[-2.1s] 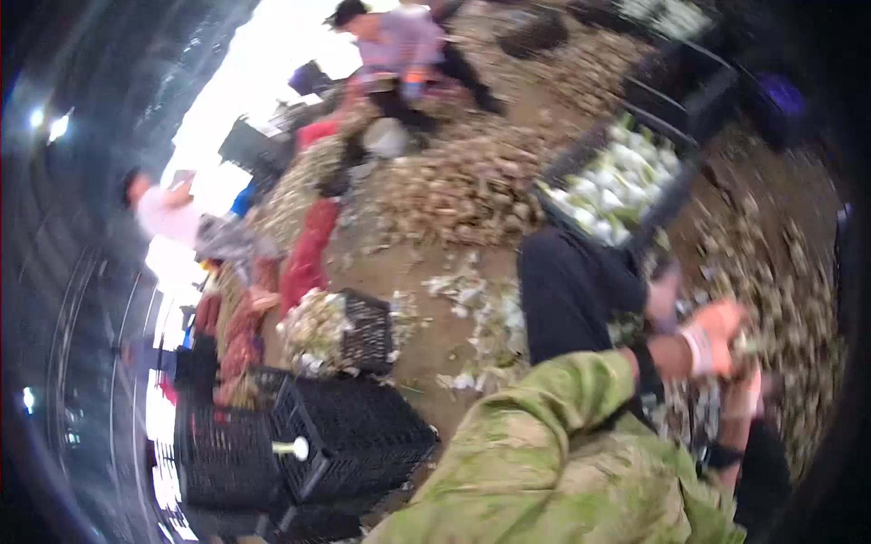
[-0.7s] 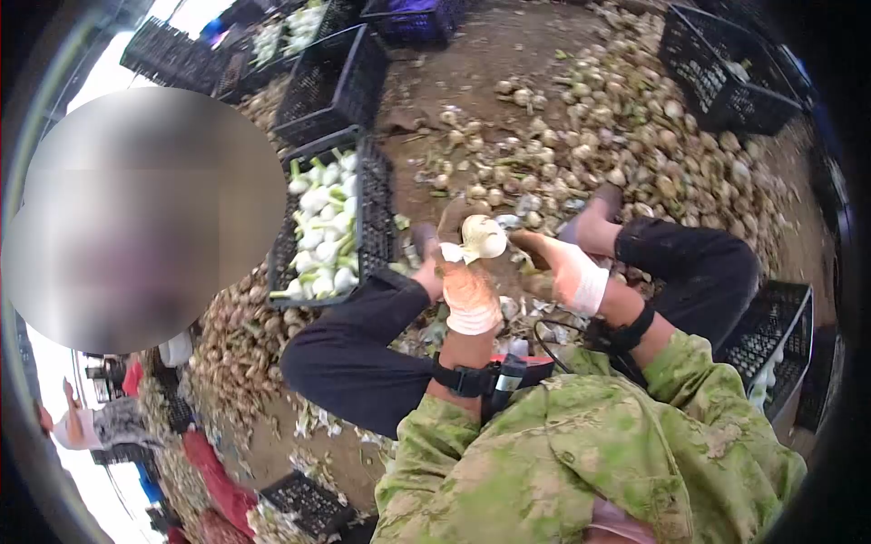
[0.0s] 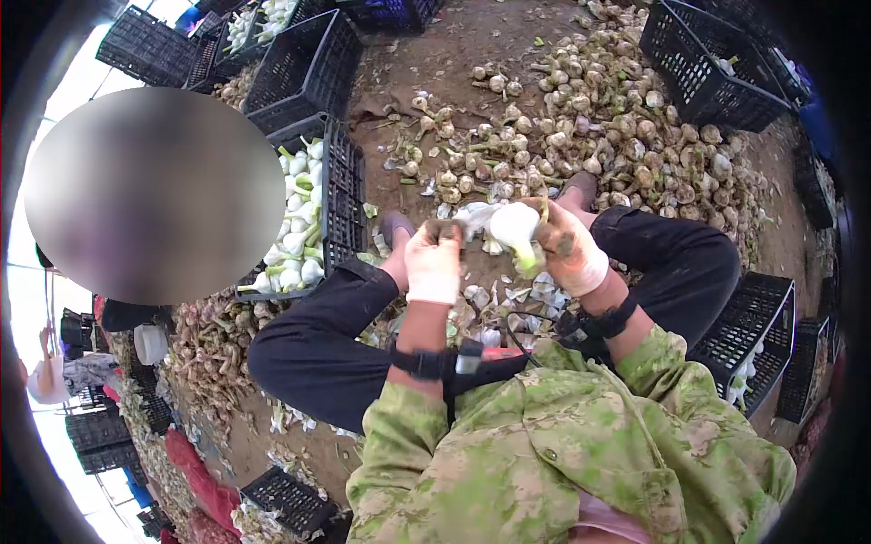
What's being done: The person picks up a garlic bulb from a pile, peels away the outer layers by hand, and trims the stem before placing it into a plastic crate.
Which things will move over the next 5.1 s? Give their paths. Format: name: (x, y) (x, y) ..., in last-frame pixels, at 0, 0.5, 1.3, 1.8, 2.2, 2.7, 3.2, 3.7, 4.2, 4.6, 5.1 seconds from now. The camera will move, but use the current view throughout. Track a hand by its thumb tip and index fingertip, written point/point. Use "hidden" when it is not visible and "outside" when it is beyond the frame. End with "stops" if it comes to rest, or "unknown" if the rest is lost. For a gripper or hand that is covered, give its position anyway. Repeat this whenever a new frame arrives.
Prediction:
garlic bulb with stem: (513, 226) (523, 224) (533, 247) (525, 257) (491, 259) (522, 243) (787, 371) hidden hidden hidden hidden
large garlic bulb with stem: hidden hidden hidden hidden hidden hidden hidden hidden (490, 70) (467, 132) (467, 227)
left hand: (455, 229)/(459, 227) (495, 247)/(489, 239) (436, 250)/(431, 241) (484, 283)/(469, 252) (501, 276)/(489, 235) (471, 237)/(475, 230) (477, 237)/(468, 230) (498, 238)/(501, 237) (480, 250)/(476, 244) (457, 211)/(440, 196) (472, 254)/(440, 210)
right hand: (541, 228)/(518, 204) (560, 226)/(529, 206) (563, 256)/(518, 242) (553, 273)/(532, 217) (538, 267)/(518, 231) (548, 253)/(544, 237) (781, 331)/(778, 321) (561, 126)/(561, 124) (492, 79)/(493, 76) (488, 113)/(477, 124) (476, 213)/(472, 211)

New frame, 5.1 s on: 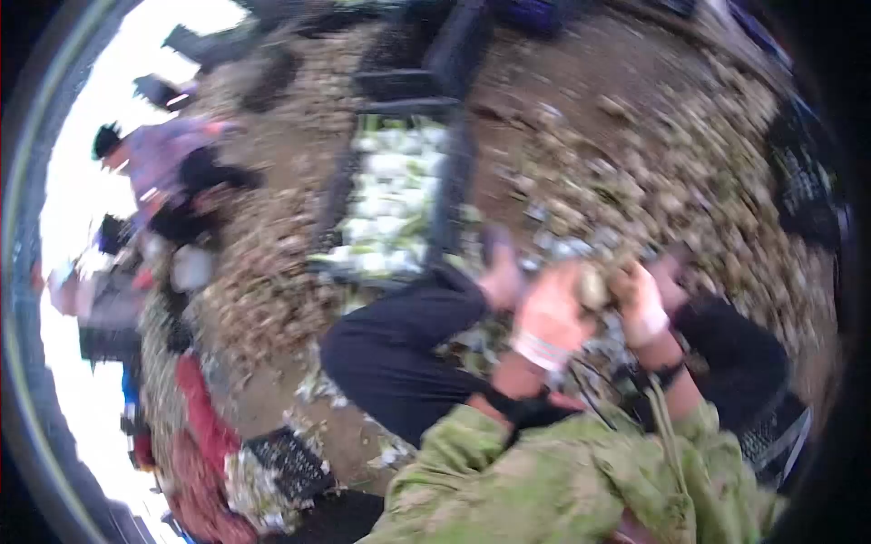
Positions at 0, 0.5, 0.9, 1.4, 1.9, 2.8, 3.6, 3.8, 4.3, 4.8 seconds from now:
large garlic bulb with stem: (592, 287) (588, 293) (562, 299) (575, 286) (515, 276) (607, 303) (627, 313) (624, 288) (414, 229) (423, 146)
left hand: (589, 316)/(577, 264) (583, 329)/(576, 280) (548, 294)/(581, 305) (592, 301)/(582, 273) (479, 285)/(527, 265) (602, 320)/(606, 312) (566, 314)/(567, 300) (586, 345)/(573, 301) (460, 243)/(460, 236) (585, 285)/(582, 270)
right hand: (604, 275)/(598, 268) (605, 292)/(601, 277) (601, 317)/(596, 300) (595, 314)/(593, 304) (615, 363)/(610, 320) (620, 332)/(623, 294) (667, 346)/(624, 325) (653, 322)/(631, 310) (606, 316)/(596, 308) (624, 201)/(624, 198)

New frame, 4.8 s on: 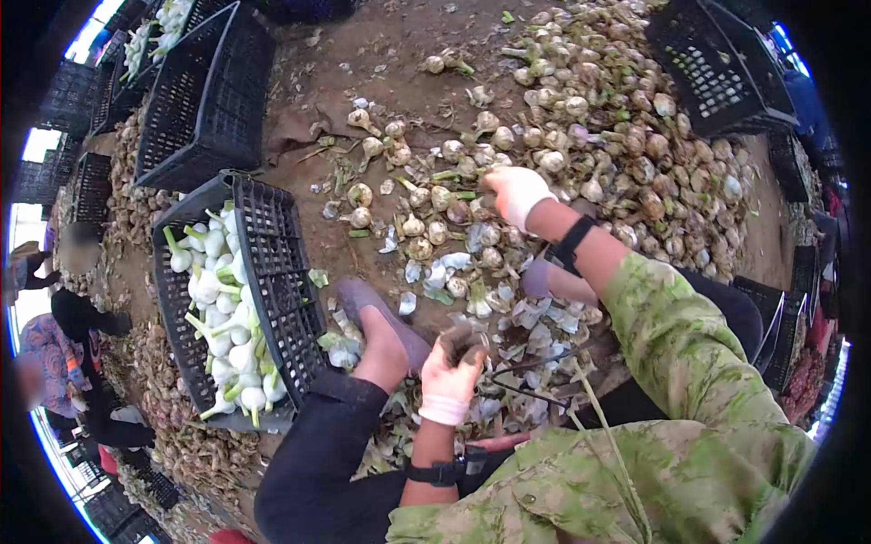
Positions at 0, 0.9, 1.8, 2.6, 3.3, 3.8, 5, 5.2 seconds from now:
garlic bulb with stem: (485, 204) (454, 384) (497, 447) (506, 446) (539, 383) (569, 433) (467, 506) (558, 458)
left hand: (478, 351)/(468, 330) (474, 396)/(436, 365) (502, 447)/(488, 431) (511, 456)/(500, 431) (558, 405)/(521, 401) (571, 453)/(563, 432) (404, 532)/(457, 480) outside/(533, 470)
right hand: (492, 198)/(491, 192) (495, 389)/(486, 351) (524, 447)/(516, 437) (530, 428)/(517, 416) (563, 343)/(546, 349) (564, 431)/(557, 425) (539, 456)/(528, 412) (563, 490)/(544, 434)

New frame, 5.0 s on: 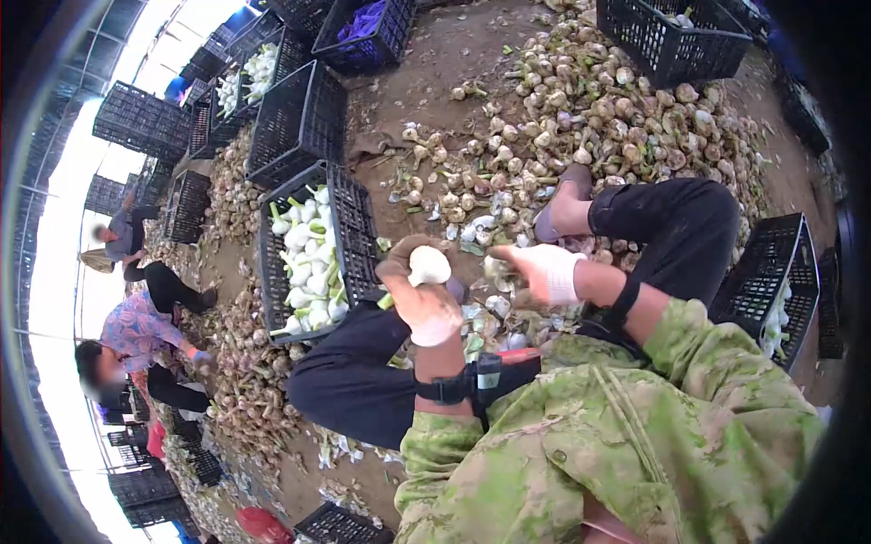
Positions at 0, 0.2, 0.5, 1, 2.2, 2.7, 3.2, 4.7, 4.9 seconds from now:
garlic bulb with stem: (427, 267) (488, 229) (498, 235) (515, 250) (680, 189) hidden hidden hidden hidden
left hand: (378, 263)/(420, 238) (469, 264)/(456, 211) (485, 248)/(474, 233) (495, 256)/(494, 252) (500, 226)/(499, 213) (514, 253)/(504, 237) (504, 249)/(499, 245) (486, 268)/(466, 242) (481, 268)/(469, 244)
right hand: (510, 288)/(496, 250) (494, 250)/(481, 221) (504, 247)/(491, 219) (522, 266)/(506, 235) (689, 221)/(671, 212) (647, 160)/(637, 148) (510, 145)/(515, 143) (491, 248)/(483, 235) (499, 245)/(488, 236)

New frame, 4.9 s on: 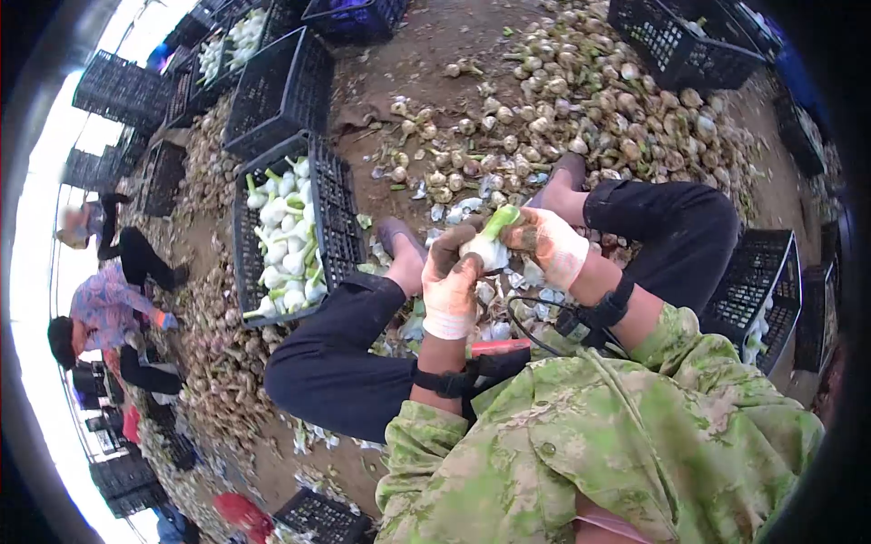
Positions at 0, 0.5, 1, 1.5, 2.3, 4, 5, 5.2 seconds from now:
garlic bulb with stem: (483, 250) (470, 224) (493, 220) (494, 247) (528, 240) hidden hidden hidden
garlic bulb with stem: hidden hidden hidden hidden hidden hidden (448, 157) (461, 187)
left hand: (482, 259)/(469, 231) (444, 209)/(462, 205) (482, 257)/(456, 212) (452, 245)/(457, 253) (503, 239)/(496, 233) (531, 248)/(524, 236) (444, 188)/(425, 178) (473, 201)/(443, 175)
right hand: (504, 235)/(490, 224) (531, 195)/(520, 198) (500, 234)/(491, 209) (511, 259)/(494, 233) (553, 248)/(515, 219) (701, 140)/(683, 127) (455, 146)/(455, 143) (467, 169)/(467, 169)

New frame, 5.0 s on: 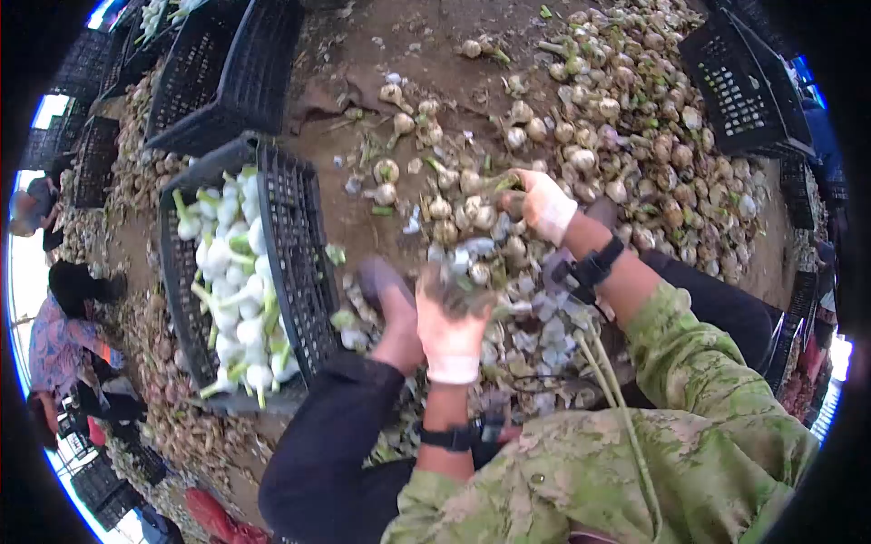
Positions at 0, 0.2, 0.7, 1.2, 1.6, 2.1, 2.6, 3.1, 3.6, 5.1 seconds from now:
garlic bulb with stem: (479, 209) (524, 314) (585, 408) (543, 420) (533, 429) (606, 438) (580, 428) (611, 422) (605, 399) hidden
left hand: (488, 293)/(456, 265) (537, 337)/(504, 299) (580, 422)/(598, 418) (523, 417)/(552, 401) (541, 429)/(551, 401) (592, 496)/(580, 432) (555, 432)/(555, 429) (585, 451)/(582, 440) (611, 442)/(634, 421) unknown
right hand: (493, 198)/(490, 188) (539, 289)/(529, 275) (608, 380)/(594, 364) (584, 409)/(584, 386) (595, 361)/(579, 355) (605, 445)/(593, 400) (608, 427)/(593, 403) (661, 393)/(593, 397) (589, 421)/(595, 397) (546, 257)/(534, 213)

